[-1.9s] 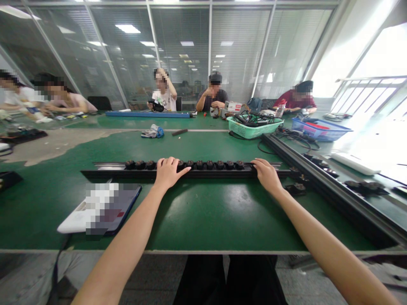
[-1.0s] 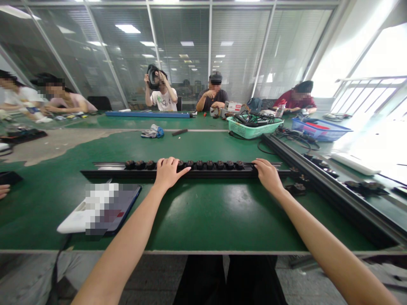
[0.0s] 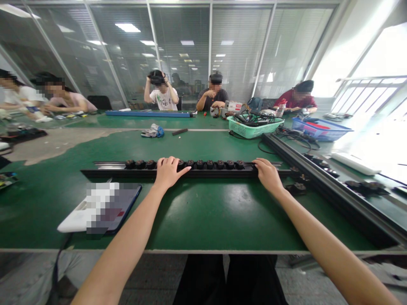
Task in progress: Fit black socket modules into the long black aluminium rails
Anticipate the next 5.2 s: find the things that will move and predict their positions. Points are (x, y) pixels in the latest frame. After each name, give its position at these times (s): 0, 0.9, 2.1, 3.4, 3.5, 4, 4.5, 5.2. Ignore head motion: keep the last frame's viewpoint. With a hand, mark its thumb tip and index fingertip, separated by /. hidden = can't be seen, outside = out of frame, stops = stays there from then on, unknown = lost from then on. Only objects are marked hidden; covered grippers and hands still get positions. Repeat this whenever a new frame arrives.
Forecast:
right hand: (257, 165)/(251, 162) (259, 166)/(252, 161) (260, 166)/(253, 162) (263, 166)/(255, 162) (263, 166)/(256, 162) (264, 166)/(256, 162) stops

